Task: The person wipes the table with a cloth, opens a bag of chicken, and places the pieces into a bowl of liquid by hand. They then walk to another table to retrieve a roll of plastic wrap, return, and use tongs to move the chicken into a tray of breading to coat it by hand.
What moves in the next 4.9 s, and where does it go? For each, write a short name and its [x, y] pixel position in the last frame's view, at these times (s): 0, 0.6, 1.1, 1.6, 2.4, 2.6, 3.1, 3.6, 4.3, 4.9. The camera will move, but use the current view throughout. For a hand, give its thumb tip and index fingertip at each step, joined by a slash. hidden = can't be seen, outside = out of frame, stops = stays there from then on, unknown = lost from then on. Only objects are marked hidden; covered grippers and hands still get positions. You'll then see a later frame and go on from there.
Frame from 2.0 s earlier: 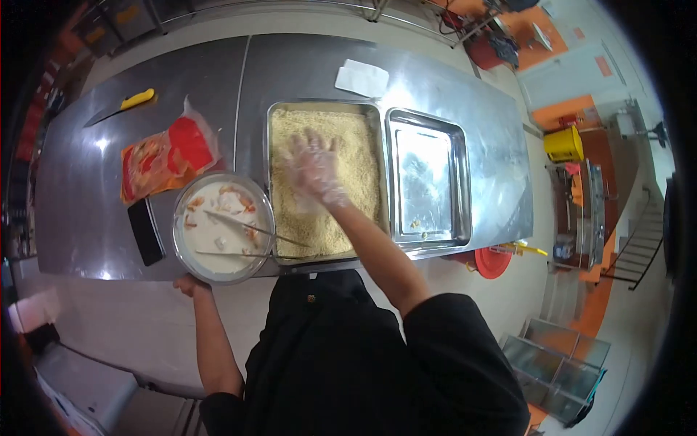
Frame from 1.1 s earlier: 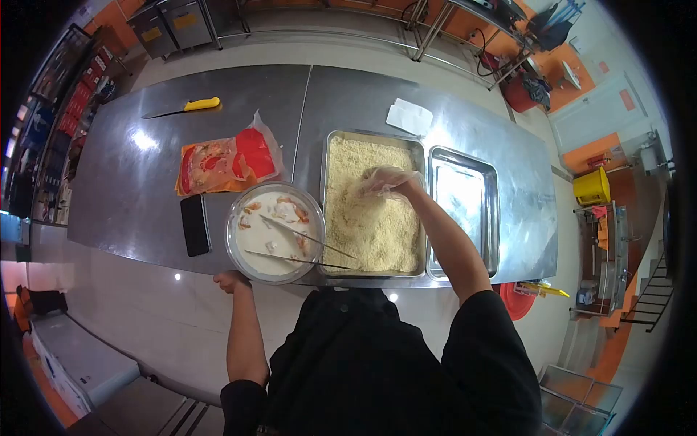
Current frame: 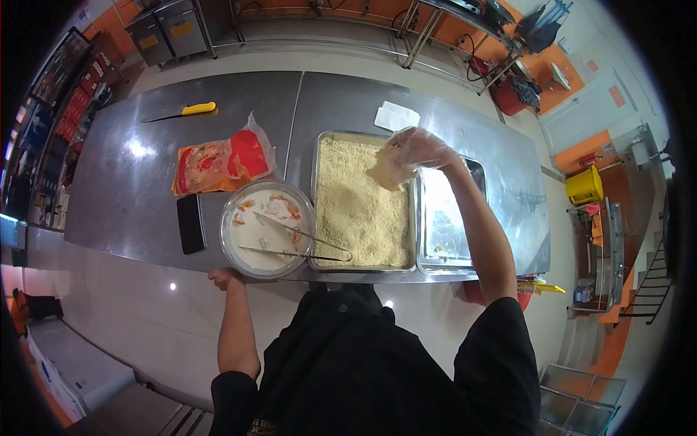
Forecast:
metal tongs: [296, 243] [296, 243] [296, 243] [296, 243] [296, 243] [283, 241] [282, 254] [294, 235] [304, 220] [285, 208]
chicken piece: [390, 170] [459, 166] [455, 179] stops
chicken piece: hidden hidden hidden hidden hidden hidden [235, 256] [242, 252] [258, 235] [226, 233]
left hand: [216, 268]/[219, 273] [214, 267]/[218, 271] [214, 264]/[214, 270] [211, 263]/[209, 271] [207, 273]/[218, 269] [235, 291]/[244, 295] [248, 344]/[253, 347] [249, 321]/[248, 322] [252, 323]/[256, 325] [239, 326]/[243, 327]
right hand: [397, 159]/[390, 147] [459, 152]/[461, 148] [471, 174]/[470, 169] [476, 172]/[474, 168] [297, 263]/[302, 231] [295, 262]/[297, 236] [298, 270]/[299, 265] [306, 236]/[313, 226] [301, 228]/[323, 214] [292, 218]/[303, 207]

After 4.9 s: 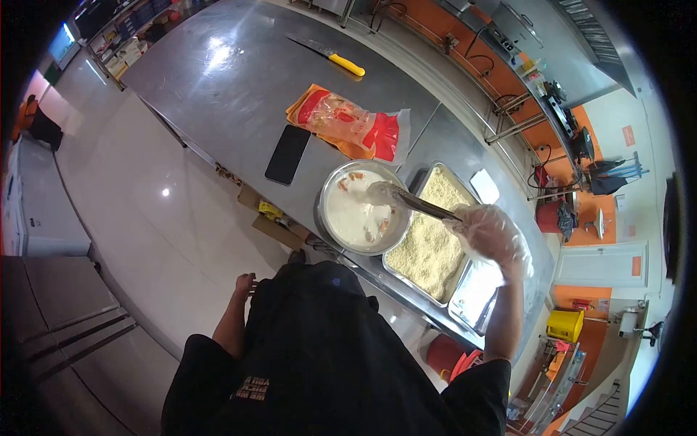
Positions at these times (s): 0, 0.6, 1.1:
metal tongs: [425, 207] [394, 226] [424, 206]
chicken piece: [380, 194] [358, 212] [378, 189]
right hand: [459, 223]/[463, 220] [425, 233]/[430, 235] [467, 229]/[465, 213]

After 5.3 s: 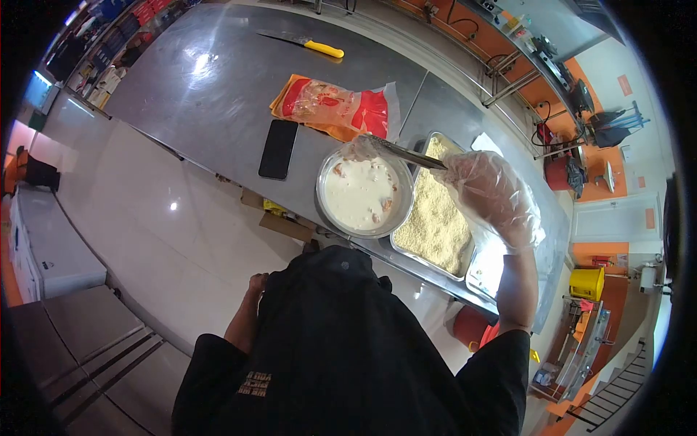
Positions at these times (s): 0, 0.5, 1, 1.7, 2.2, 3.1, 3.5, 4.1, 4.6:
metal tongs: [412, 157] [407, 177] [425, 192] [485, 196] [386, 203] stops
chicken piece: [358, 149] [355, 168] [372, 175] [452, 207] [452, 207] [452, 207] hidden hidden hidden
left hand: [271, 275]/[270, 274] [273, 270]/[272, 271] [271, 275]/[270, 275] [291, 279]/[291, 282] [299, 304]/[299, 305] [285, 230]/[285, 228] [265, 203]/[264, 203] [256, 178]/[250, 190] [256, 178]/[251, 192]
right hand: [464, 174]/[462, 164] [457, 193]/[455, 183] [476, 220]/[476, 201] [510, 213]/[514, 205] [444, 211]/[448, 201] [467, 175]/[464, 182] [436, 187]/[433, 188] [418, 214]/[422, 204] [451, 180]/[457, 169]

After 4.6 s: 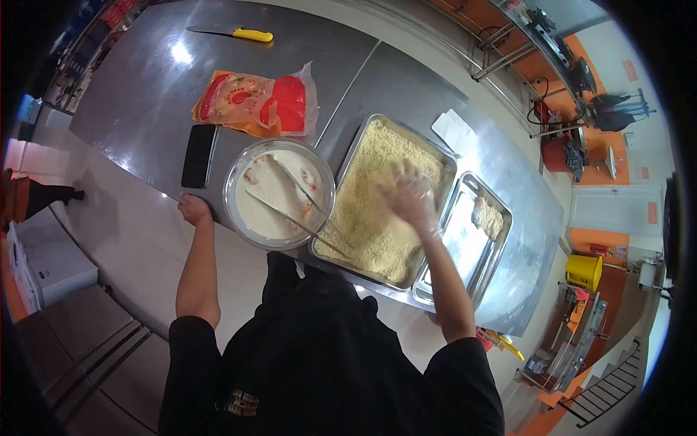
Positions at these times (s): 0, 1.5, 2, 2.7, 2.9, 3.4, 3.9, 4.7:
right hand: [382, 178]/[395, 161] [369, 175]/[381, 152] [377, 159]/[385, 149] [362, 179]/[373, 158] [355, 187]/[366, 164] [416, 198]/[419, 202] [369, 164]/[387, 148] [365, 170]/[374, 159]

